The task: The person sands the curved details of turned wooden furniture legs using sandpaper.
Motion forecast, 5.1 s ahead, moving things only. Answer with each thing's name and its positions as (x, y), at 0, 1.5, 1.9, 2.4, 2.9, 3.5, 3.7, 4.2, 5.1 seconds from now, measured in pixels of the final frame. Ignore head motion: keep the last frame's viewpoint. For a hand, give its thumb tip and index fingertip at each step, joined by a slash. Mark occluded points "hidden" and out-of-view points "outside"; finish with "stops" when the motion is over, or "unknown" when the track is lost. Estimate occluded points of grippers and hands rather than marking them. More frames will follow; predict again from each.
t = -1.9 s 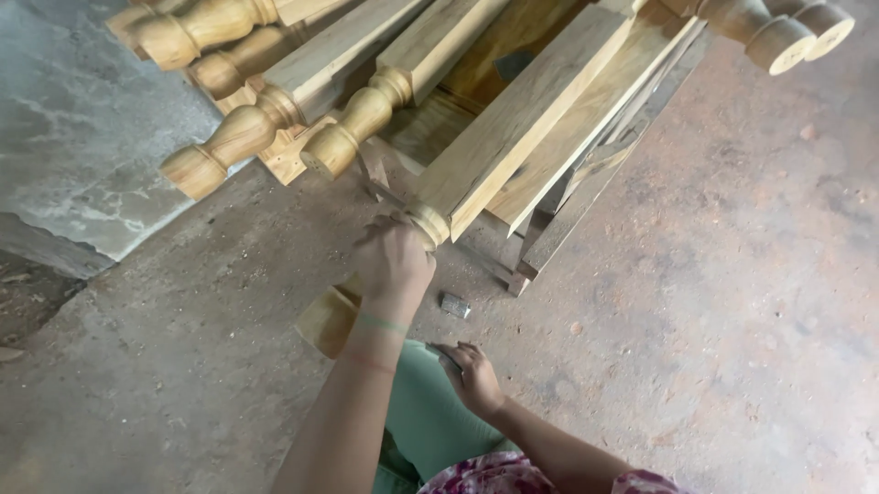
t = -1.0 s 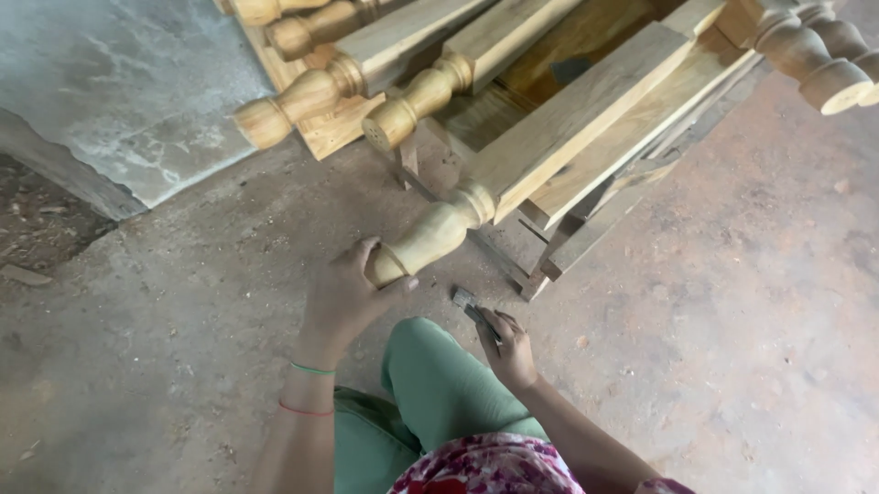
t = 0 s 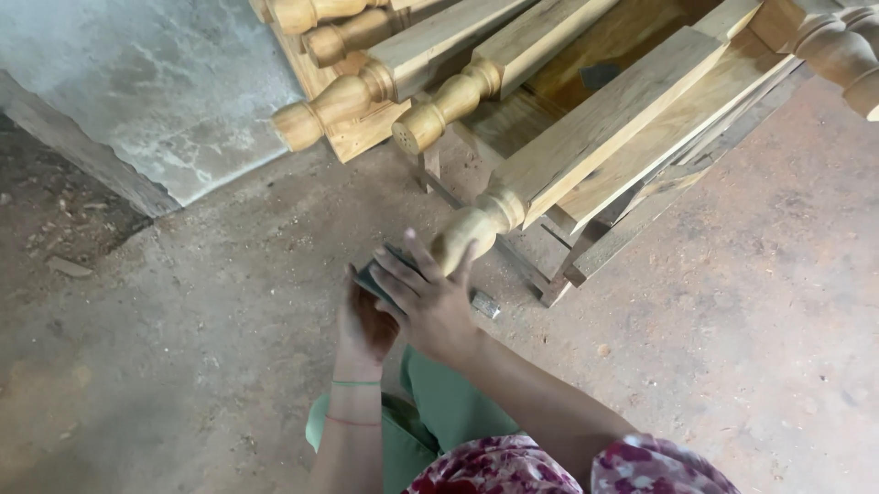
pale turned wooden furniture leg: (563, 151) (565, 148) (551, 145) (547, 153) (547, 153) (556, 133) stops
folded dark grey sandpaper: (382, 277) (401, 280) (494, 323) (428, 353) (406, 348) (372, 275) (383, 271) (384, 264) (353, 252)
left hand: (345, 270)/(389, 255) (372, 269)/(401, 259) (401, 284)/(389, 258) (443, 372)/(415, 342) (420, 343)/(408, 341) (369, 264)/(356, 253) (383, 260)/(365, 264) (375, 246)/(367, 249) (391, 256)/(359, 220)
right hand: (380, 304)/(378, 268) (407, 303)/(396, 285) (497, 337)/(484, 325) (433, 366)/(425, 347) (457, 307)/(479, 249) (456, 175)/(464, 149) (444, 166)/(470, 162) (438, 166)/(469, 164) (446, 161)/(469, 159)

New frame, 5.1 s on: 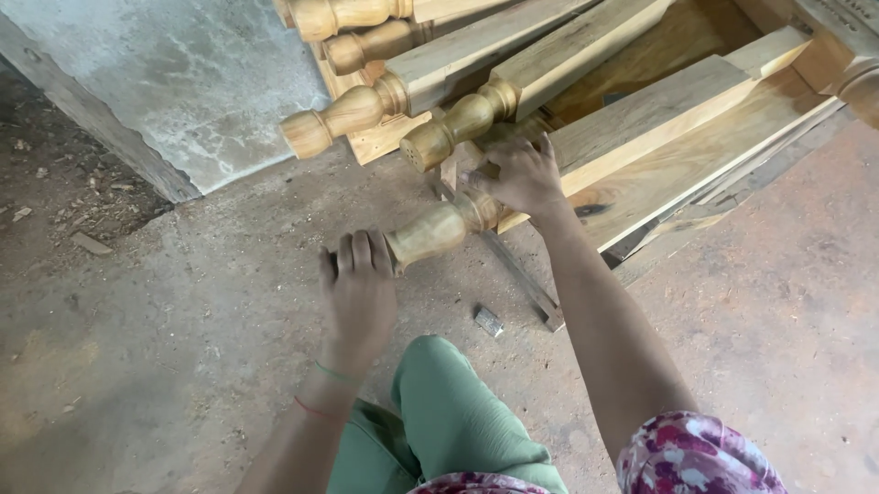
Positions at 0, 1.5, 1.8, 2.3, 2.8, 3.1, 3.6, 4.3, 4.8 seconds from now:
pale turned wooden furniture leg: (577, 151) (571, 152) (572, 151) (560, 160) (559, 163) (557, 162) (583, 170) stops
folded dark grey sandpaper: (360, 258) (381, 247) (396, 268) (294, 292) (424, 298) (460, 272) (514, 296) (534, 253) (492, 294)
left hand: (397, 265)/(369, 227) (398, 290)/(384, 250) (411, 286)/(383, 235) (298, 281)/(296, 251) (436, 310)/(423, 256) (417, 303)/(392, 233) (494, 346)/(475, 277) (481, 341)/(465, 276) (478, 341)/(463, 278)
right hand: (462, 176)/(487, 175) (463, 178)/(483, 176) (464, 178)/(484, 177) (525, 180)/(518, 170) (419, 330)/(435, 313) (463, 294)/(484, 260) (503, 301)/(528, 285) (516, 252)/(533, 253) (485, 279)/(491, 281)

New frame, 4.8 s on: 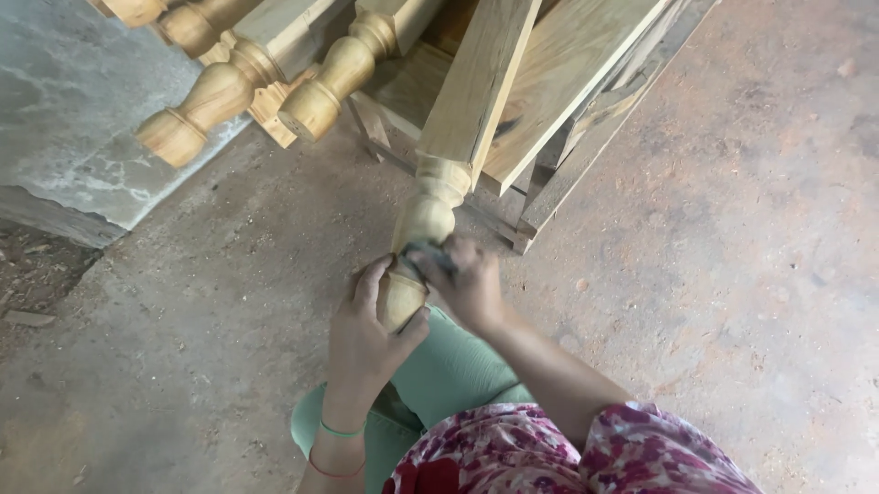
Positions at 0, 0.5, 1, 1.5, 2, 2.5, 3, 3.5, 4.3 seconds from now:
folded dark grey sandpaper: (429, 258) (422, 252) (414, 252) (460, 260) (460, 238) (487, 215) (434, 227) (417, 209) (397, 217)
right hand: (416, 246)/(425, 245) (406, 248)/(423, 247) (404, 256)/(433, 260) (445, 260)/(460, 249) (446, 238)/(455, 227) (480, 209)/(492, 210) (431, 255)/(435, 223) (426, 229)/(421, 214) (416, 224)/(412, 208)

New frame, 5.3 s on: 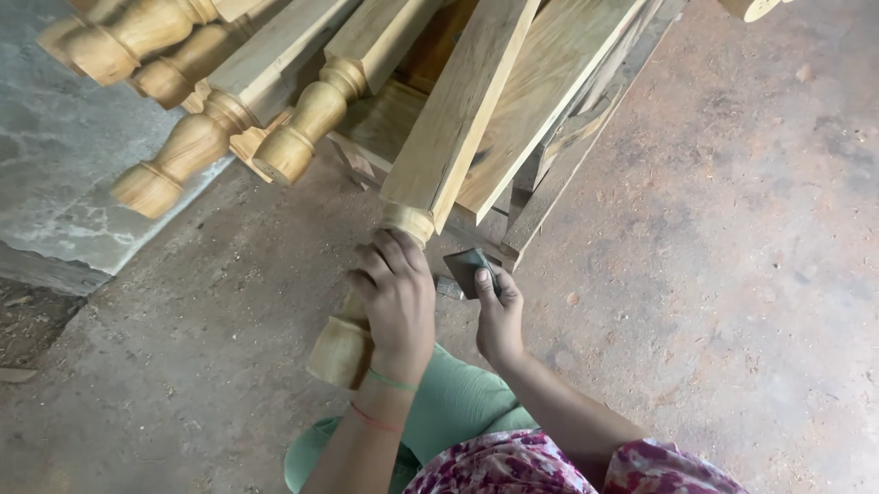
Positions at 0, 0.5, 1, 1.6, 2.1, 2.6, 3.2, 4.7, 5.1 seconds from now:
pale turned wooden furniture leg: (439, 148) (429, 160) (420, 154) (424, 159) (418, 154) (412, 154) (421, 154) stops
folded dark grey sandpaper: (470, 272) (435, 234) (392, 211) (426, 228) (405, 222) (408, 214) (426, 209) (366, 228) (443, 252)
left hand: (411, 259)/(388, 227) (402, 295)/(361, 246) (402, 292)/(367, 249) (398, 285)/(367, 239) (402, 288)/(369, 243) (403, 285)/(368, 239) (402, 285)/(366, 222) (392, 270)/(367, 262) (391, 285)/(352, 252)
right hand: (482, 273)/(473, 267) (433, 244)/(447, 231) (384, 217)/(398, 198) (414, 229)/(423, 227) (396, 218)/(407, 214) (405, 215)/(418, 213) (411, 216)/(425, 198) (388, 213)/(392, 216) (449, 258)/(442, 248)

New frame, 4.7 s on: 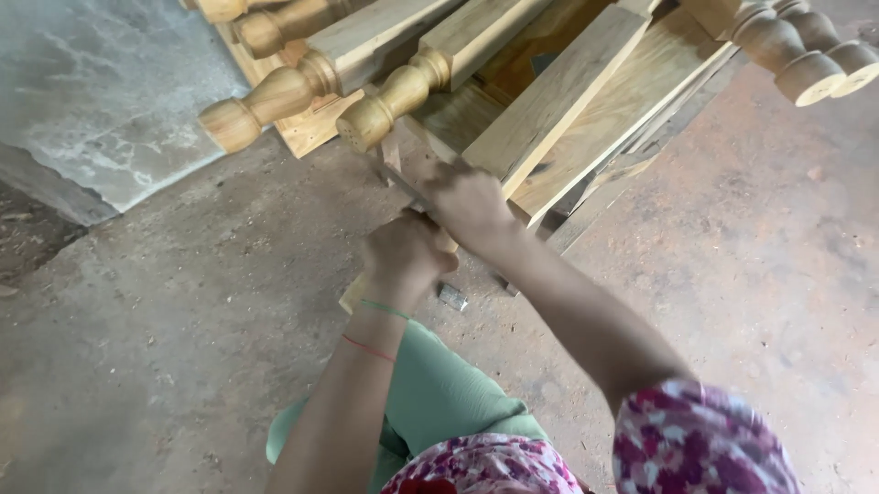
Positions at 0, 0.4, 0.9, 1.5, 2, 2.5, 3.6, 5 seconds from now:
folded dark grey sandpaper: (423, 204) (485, 244) (544, 248) (497, 227) (467, 227) (457, 208) (476, 221) (489, 188)
left hand: (442, 247)/(417, 235) (436, 262)/(407, 223) (395, 315)/(378, 242) (422, 325)/(403, 282) (435, 361)/(412, 288) (431, 345)/(400, 283) (418, 293)/(401, 244) (418, 278)/(404, 243)
right hand: (448, 195)/(450, 199) (488, 251)/(486, 240) (531, 248)/(543, 241) (502, 237)/(507, 213) (481, 241)/(463, 220) (453, 221)/(445, 218) (478, 220)/(477, 211) (468, 199)/(504, 164)

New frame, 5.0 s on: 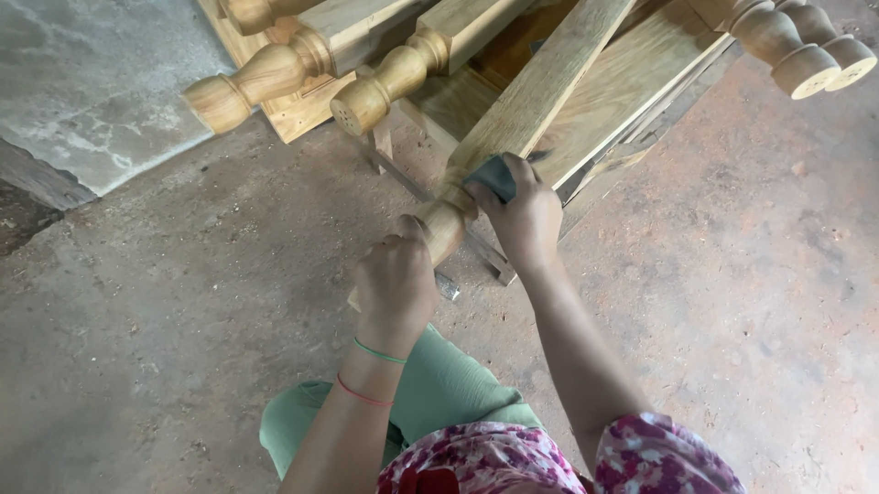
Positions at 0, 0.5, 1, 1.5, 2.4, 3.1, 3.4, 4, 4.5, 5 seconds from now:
pale turned wooden furniture leg: (500, 137) (506, 132) (501, 133) (495, 136) (505, 135) (511, 132) (506, 139) (509, 134) (520, 146) (507, 137)
folded dark grey sandpaper: (492, 178) (465, 162) (451, 163) (483, 185) (492, 185) (483, 202) (423, 157) (419, 166) (542, 224) (434, 164)
left hand: (417, 268)/(404, 231) (414, 265)/(405, 235) (416, 260)/(404, 225) (415, 257)/(405, 219) (415, 258)/(406, 221) (413, 264)/(404, 224) (419, 264)/(407, 227) (418, 261)/(405, 222) (449, 243)/(452, 196) (444, 247)/(422, 209)
right hand: (470, 189)/(508, 154) (455, 181)/(462, 148) (446, 156)/(453, 151) (470, 196)/(483, 189) (482, 192)/(494, 180) (473, 194)/(487, 193) (442, 162)/(441, 156) (449, 181)/(448, 175) (526, 223)/(534, 215) (439, 162)/(447, 167)

